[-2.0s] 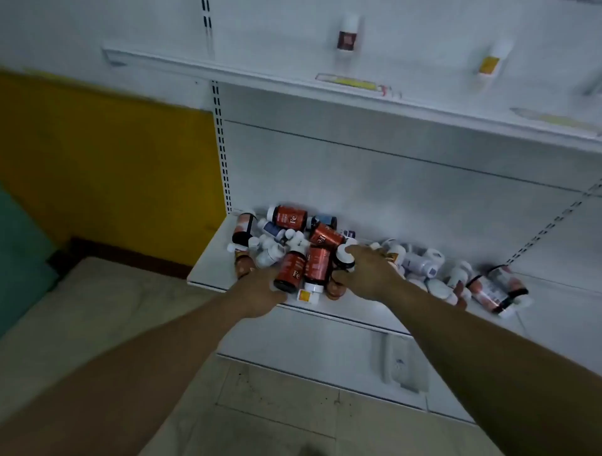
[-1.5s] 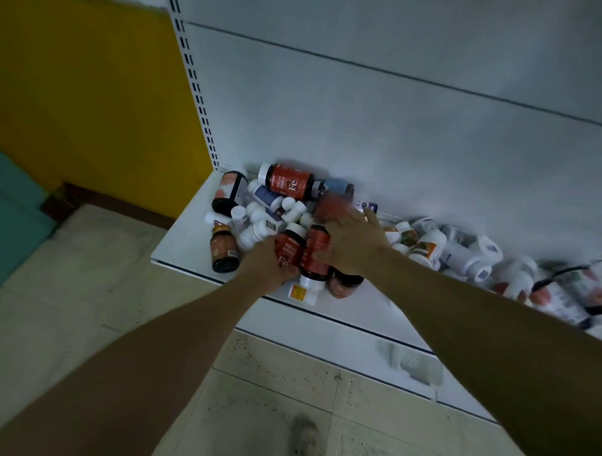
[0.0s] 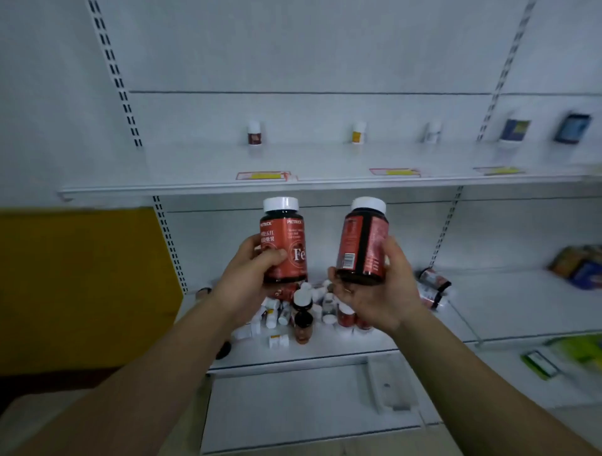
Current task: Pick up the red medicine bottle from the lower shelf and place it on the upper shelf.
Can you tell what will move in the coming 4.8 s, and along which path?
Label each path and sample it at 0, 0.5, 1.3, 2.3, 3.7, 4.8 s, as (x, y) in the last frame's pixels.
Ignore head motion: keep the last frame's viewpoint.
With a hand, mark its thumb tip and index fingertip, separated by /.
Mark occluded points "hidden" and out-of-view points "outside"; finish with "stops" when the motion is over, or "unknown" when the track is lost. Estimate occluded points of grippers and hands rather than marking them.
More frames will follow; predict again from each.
red Fe bottle with white cap: (283, 242) outside outside outside outside outside
red Fe bottle with white cap: (363, 242) outside outside outside outside outside
left hand: (284, 254)/(279, 236) outside outside outside outside outside
right hand: (369, 241)/(341, 247) outside outside outside outside outside

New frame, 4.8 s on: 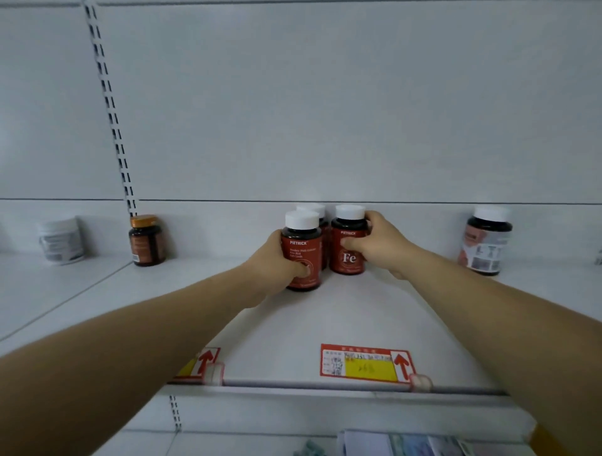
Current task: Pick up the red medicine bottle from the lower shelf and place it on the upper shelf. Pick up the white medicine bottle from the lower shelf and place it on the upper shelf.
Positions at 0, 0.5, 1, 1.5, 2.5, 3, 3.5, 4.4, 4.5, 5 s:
red Fe bottle with white cap: (302, 251) (314, 250) stops
red Fe bottle with white cap: (349, 241) (354, 239) (345, 255) hidden hidden hidden hidden hidden hidden hidden
left hand: (309, 273)/(299, 237) (319, 273)/(308, 234) (162, 261)/(156, 219) outside outside outside outside outside outside outside
right hand: (341, 243)/(350, 219) (343, 246)/(339, 225) (214, 179)/(234, 155) outside outside outside outside outside outside outside

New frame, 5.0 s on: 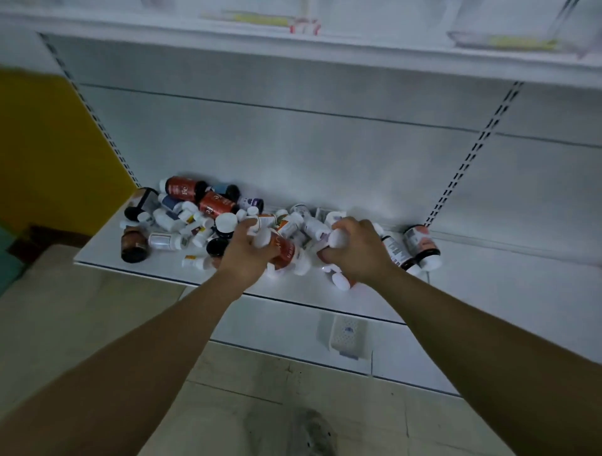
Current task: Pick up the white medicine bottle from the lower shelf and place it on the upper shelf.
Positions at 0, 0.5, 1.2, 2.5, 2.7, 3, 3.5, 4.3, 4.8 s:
white bottle with red label: (277, 248) (281, 288) hidden hidden hidden hidden hidden hidden hidden
white bottle with red label: (337, 243) (399, 328) hidden hidden hidden hidden hidden hidden hidden
left hand: (277, 246)/(263, 224) (287, 345)/(291, 284) unknown
right hand: (321, 253)/(331, 228) (370, 398)/(361, 319) unknown

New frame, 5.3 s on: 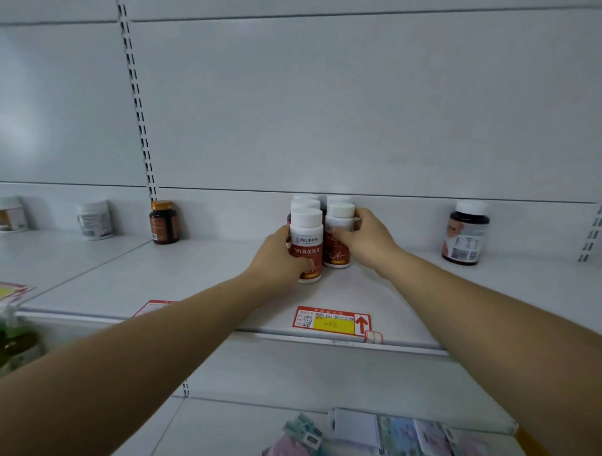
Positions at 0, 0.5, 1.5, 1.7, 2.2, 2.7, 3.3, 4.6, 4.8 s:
white bottle with red label: (307, 245) (304, 246) (157, 238) (55, 233) outside (61, 218) (140, 236) outside outside
white bottle with red label: (339, 235) (337, 235) (184, 232) (88, 221) outside (73, 216) (161, 244) outside outside
left hand: (312, 261)/(305, 231) (306, 261)/(301, 229) (169, 254)/(166, 223) (80, 246)/(71, 215) outside (81, 229)/(87, 199) (157, 236)/(168, 214) outside outside
right hand: (327, 226)/(340, 209) (330, 237)/(338, 211) (192, 228)/(213, 204) (111, 216)/(135, 197) outside (112, 198)/(135, 194) (204, 213)/(216, 203) outside outside

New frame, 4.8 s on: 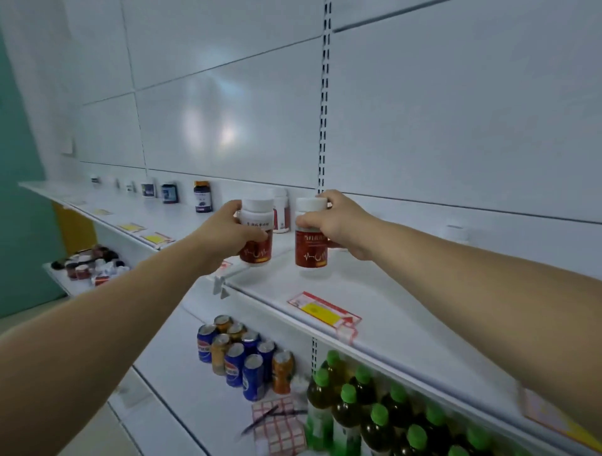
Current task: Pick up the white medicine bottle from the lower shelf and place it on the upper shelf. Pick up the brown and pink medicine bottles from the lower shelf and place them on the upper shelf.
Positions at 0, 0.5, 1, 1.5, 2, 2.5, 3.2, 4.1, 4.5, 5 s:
white bottle with red label: (257, 230) (253, 216) (266, 213) (266, 205) stops
white bottle with red label: (311, 232) (235, 203) (246, 198) (209, 184) stops
white bottle with red label: (109, 279) (109, 279) (109, 279) (109, 279) (109, 279) (109, 279) (108, 276) (57, 244) (15, 232) outside
white bottle with red label: (107, 289) (107, 289) (107, 289) (107, 289) (107, 289) (107, 289) (102, 289) (58, 252) outside outside
left hand: (266, 237)/(256, 208) (253, 227)/(259, 201) (265, 222)/(272, 205) (239, 208)/(248, 188) (44, 223)/(57, 208) outside/(6, 260) (99, 276)/(107, 273) (45, 245)/(62, 244) (5, 230)/(25, 234) outside
right hand: (294, 220)/(307, 201) (274, 218)/(295, 197) (286, 215)/(305, 198) (270, 173)/(292, 156) (52, 189)/(77, 178) (10, 239)/(28, 233) (100, 283)/(106, 287) (56, 246)/(68, 248) outside/(26, 243) outside

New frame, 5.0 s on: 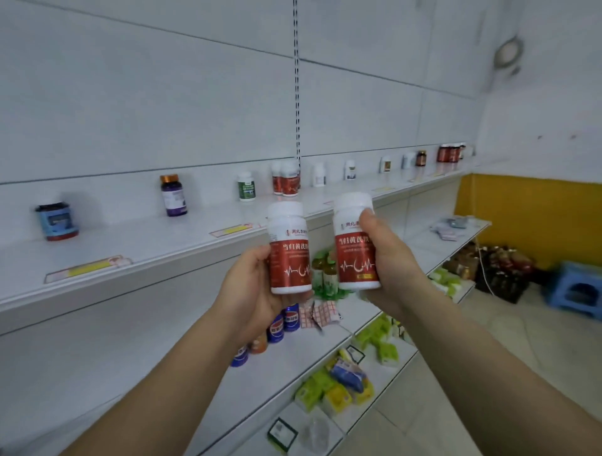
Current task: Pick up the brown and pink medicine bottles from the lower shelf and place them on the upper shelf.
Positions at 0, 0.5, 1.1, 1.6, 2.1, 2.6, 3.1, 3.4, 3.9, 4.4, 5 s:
white bottle with red label: (289, 248) (323, 180) (305, 180) (307, 177) (308, 176) (309, 180) hidden hidden hidden hidden hidden
white bottle with red label: (356, 242) (356, 174) (324, 173) (316, 171) (318, 170) (320, 180) hidden hidden hidden hidden hidden
left hand: (274, 248)/(300, 246) (329, 192)/(322, 175) (307, 192)/(290, 177) (306, 189)/(291, 177) (306, 188)/(291, 176) (275, 193)/(251, 176) outside outside unknown
right hand: (359, 213)/(339, 224) (349, 167)/(352, 158) (309, 171)/(310, 164) (302, 178)/(298, 165) (304, 178)/(298, 166) (271, 159)/(257, 141) outside outside outside outside outside

